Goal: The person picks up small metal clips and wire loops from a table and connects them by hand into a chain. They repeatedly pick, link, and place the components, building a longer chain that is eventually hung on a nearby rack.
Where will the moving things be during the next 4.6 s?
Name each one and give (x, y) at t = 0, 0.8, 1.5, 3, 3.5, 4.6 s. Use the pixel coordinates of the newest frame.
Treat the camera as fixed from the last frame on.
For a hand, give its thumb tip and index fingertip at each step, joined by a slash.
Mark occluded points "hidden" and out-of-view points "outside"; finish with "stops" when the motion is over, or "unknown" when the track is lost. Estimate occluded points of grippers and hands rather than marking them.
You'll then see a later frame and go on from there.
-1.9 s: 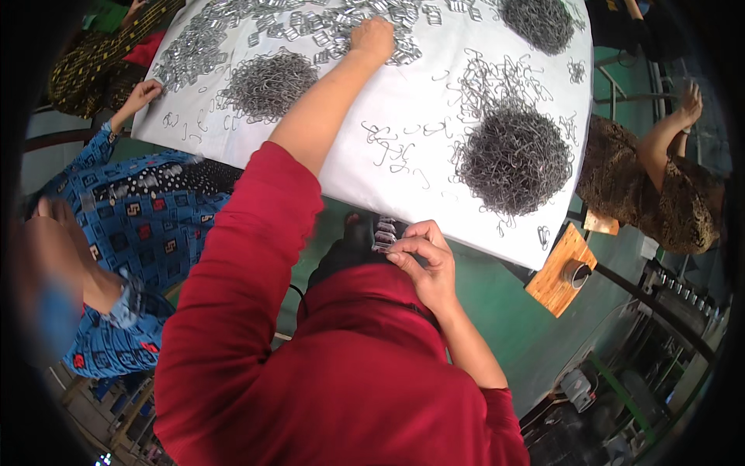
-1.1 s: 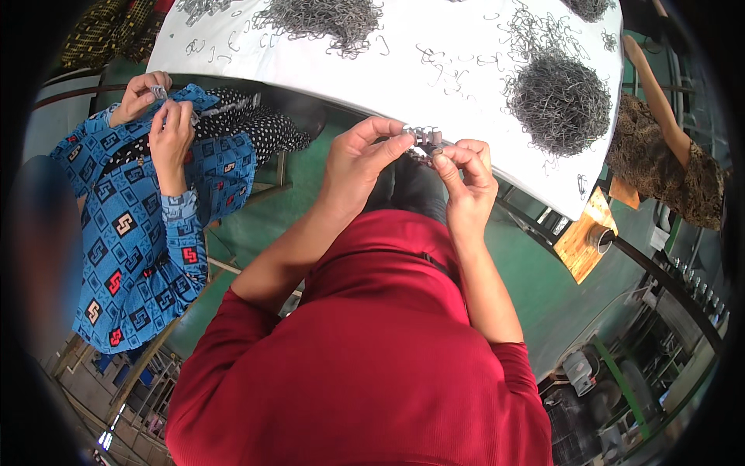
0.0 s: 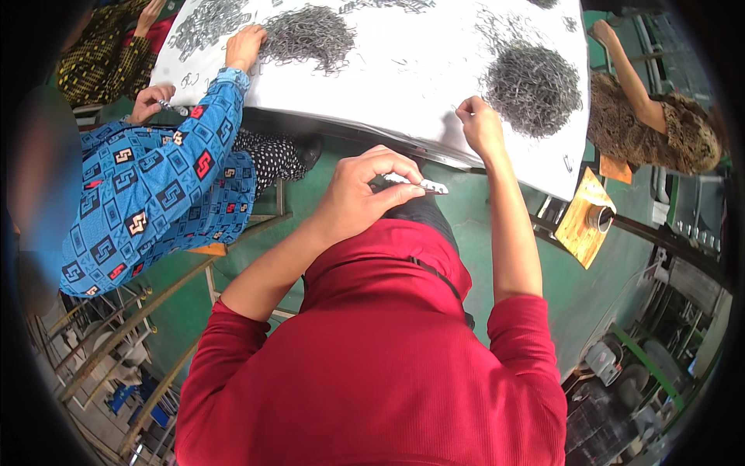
long chain of metal clips: (417, 183) (556, 247) (660, 316) hidden (714, 227) (704, 250)
left hand: (413, 191)/(410, 184) (605, 279)/(612, 266) (655, 230)/(657, 230) (666, 249)/(667, 246) (663, 255)/(663, 251) (530, 353)/(535, 338)
right hand: (463, 111)/(464, 111) (619, 292)/(622, 293) (704, 348)/(706, 343) unknown

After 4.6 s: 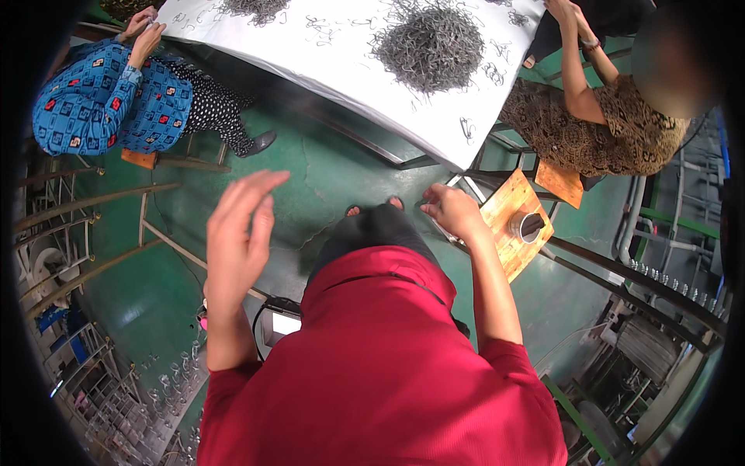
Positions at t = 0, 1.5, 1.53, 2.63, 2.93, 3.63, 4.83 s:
right hand: (427, 206)/(430, 195) (418, 131)/(426, 130) (418, 129)/(426, 129) (353, 96)/(355, 87) (324, 37)/(324, 40) (414, 101)/(414, 102) (333, 42)/(335, 42)

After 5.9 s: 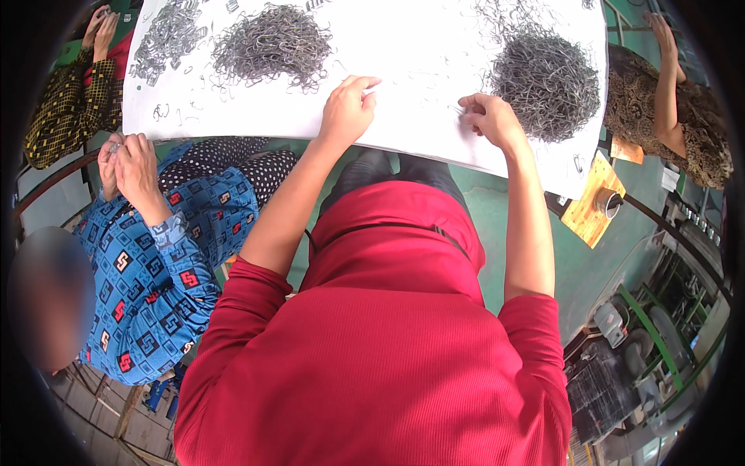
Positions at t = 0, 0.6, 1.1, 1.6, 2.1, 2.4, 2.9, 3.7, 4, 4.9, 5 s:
chain of metal clips and hooks: hidden hidden hidden hidden hidden hidden (432, 20) (461, 68) (471, 69) (466, 48) (460, 49)
silver metal clip: hidden hidden hidden hidden hidden hidden hidden (417, 22) (417, 22) (470, 20) (468, 18)
wire hook: hidden hidden hidden hidden hidden hidden (477, 79) (474, 55) (480, 50) (476, 39) (470, 39)
left hand: (369, 95)/(377, 80) (404, 75)/(408, 67) (366, 72)/(377, 64) (413, 69)/(425, 61) outside (401, 16)/(410, 3) (433, 26)/(441, 16) (466, 88)/(459, 82) (469, 90)/(465, 83) (459, 28)/(455, 14) (457, 27)/(454, 14)
right hand: (466, 114)/(464, 106) (558, 169)/(561, 166) (445, 71)/(444, 71) (469, 97)/(466, 94) (478, 85)/(475, 86) (481, 76)/(475, 78) (483, 71)/(479, 74) (485, 66)/(487, 64) (488, 55)/(488, 53) (482, 39)/(480, 40) (477, 39)/(476, 40)

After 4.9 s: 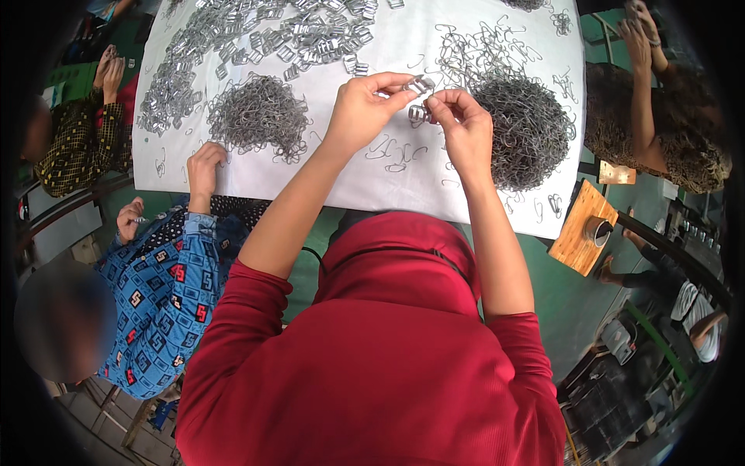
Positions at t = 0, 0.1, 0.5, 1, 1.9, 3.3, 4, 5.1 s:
chain of metal clips and hooks: (418, 114) (412, 116) (374, 111) (295, 131) (335, 96) (411, 54) (393, 73) (331, 67)
silver metal clip: (419, 85) (416, 84) (374, 103) (296, 121) (336, 88) hidden hidden hidden
silver metal clip: hidden hidden hidden hidden hidden (391, 37) (398, 52) (334, 51)
wire hook: hidden hidden hidden hidden (358, 84) (417, 38) hidden hidden
left hand: (409, 95)/(407, 79) (406, 96)/(405, 80) (361, 104)/(369, 90) (282, 127)/(284, 112) (326, 100)/(325, 86) (386, 40)/(384, 35) (377, 53)/(382, 38) (326, 61)/(326, 46)
right hand: (432, 103)/(432, 103) (427, 104)/(428, 104) (417, 105)/(416, 97) (412, 111)/(403, 86) (361, 85)/(362, 87) (420, 42)/(425, 38) (403, 61)/(406, 54) (353, 40)/(354, 44)

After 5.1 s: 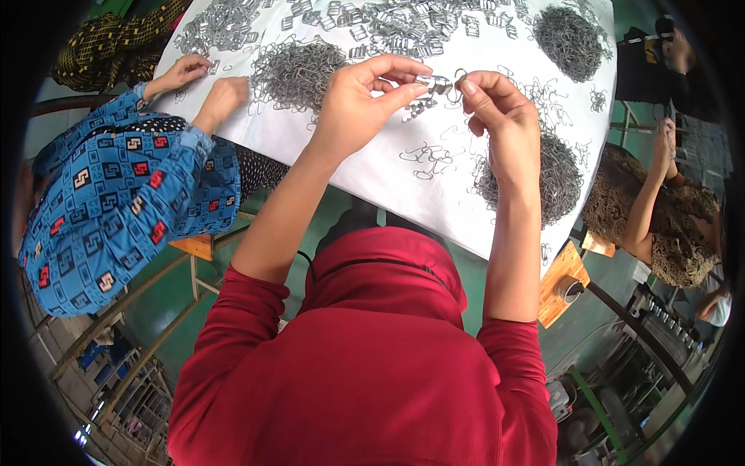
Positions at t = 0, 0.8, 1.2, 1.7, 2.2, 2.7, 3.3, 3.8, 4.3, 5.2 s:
chain of metal clips and hooks: (423, 101) (507, 100) (512, 122) (493, 120) (454, 105) (403, 86) (460, 74) (504, 103) (438, 268) (398, 206)
silver metal clip: hidden (422, 69) (443, 68) (516, 90) (484, 72) (427, 59) (481, 59) hidden hidden hidden
silver metal clip: hidden hidden hidden hidden hidden hidden hidden (424, 60) (429, 104) (445, 157)
wire hook: (459, 79) (533, 80) (539, 103) hidden hidden hidden hidden hidden hidden hidden
wire hook: hidden hidden hidden hidden hidden hidden (504, 48) (560, 86) (472, 260) (428, 179)
left hand: (419, 92)/(425, 72) (423, 75)/(416, 68) (448, 73)/(438, 66) (503, 95)/(499, 86) (461, 72)/(467, 57) (401, 61)/(401, 44) (461, 66)/(456, 52) (421, 44)/(418, 40) (432, 118)/(437, 100) (405, 179)/(431, 148)
right hand: (464, 86)/(460, 87) (530, 86)/(530, 83) (535, 108)/(537, 106) (521, 110)/(520, 109) (486, 103)/(487, 95) (458, 118)/(456, 115) (506, 60)/(509, 58) (553, 102)/(561, 98) (462, 269)/(473, 264) (447, 176)/(456, 154)

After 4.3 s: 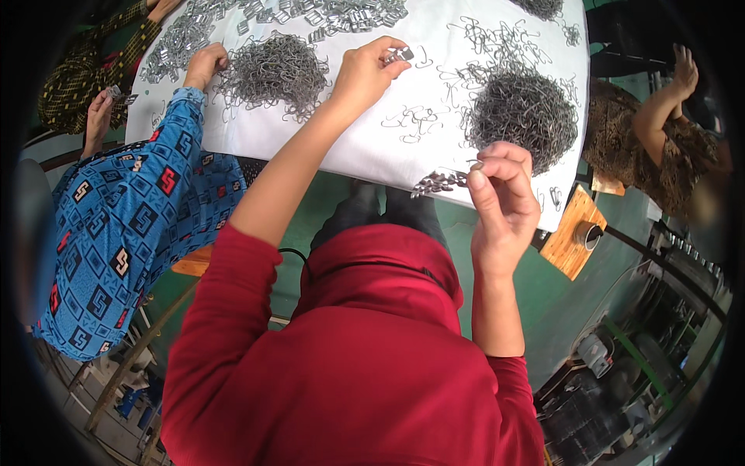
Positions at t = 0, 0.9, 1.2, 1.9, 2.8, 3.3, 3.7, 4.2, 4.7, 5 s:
chain of metal clips and hooks: (440, 182) (381, 118) (327, 61) (382, 33) (543, 68) (528, 87) (477, 111) (455, 118) (418, 106) (390, 108)
silver metal clip: (399, 55) (412, 59) (341, 26) outside hidden hidden hidden hidden hidden hidden
wire hook: (474, 164) (401, 83) hidden hidden hidden hidden hidden hidden hidden hidden
wire hook: hidden hidden hidden outside (612, 55) (587, 73) (532, 92) hidden hidden hidden
left hand: (404, 67)/(406, 50) (374, 69)/(389, 37) (303, 37)/(317, 4) (385, 2)/outside (399, 7)/outside (402, 54)/(402, 23) (410, 56)/(405, 42) (457, 13)/(448, 1) (458, 36)/(444, 6) (434, 15)/outside
right hand: (465, 176)/(475, 169) (423, 86)/(427, 67) (421, 93)/(420, 94) outside (597, 55)/(602, 51) (577, 81)/(581, 77) (520, 101)/(531, 99) (503, 87)/(511, 86) (477, 65)/(488, 64) (441, 56)/(454, 47)

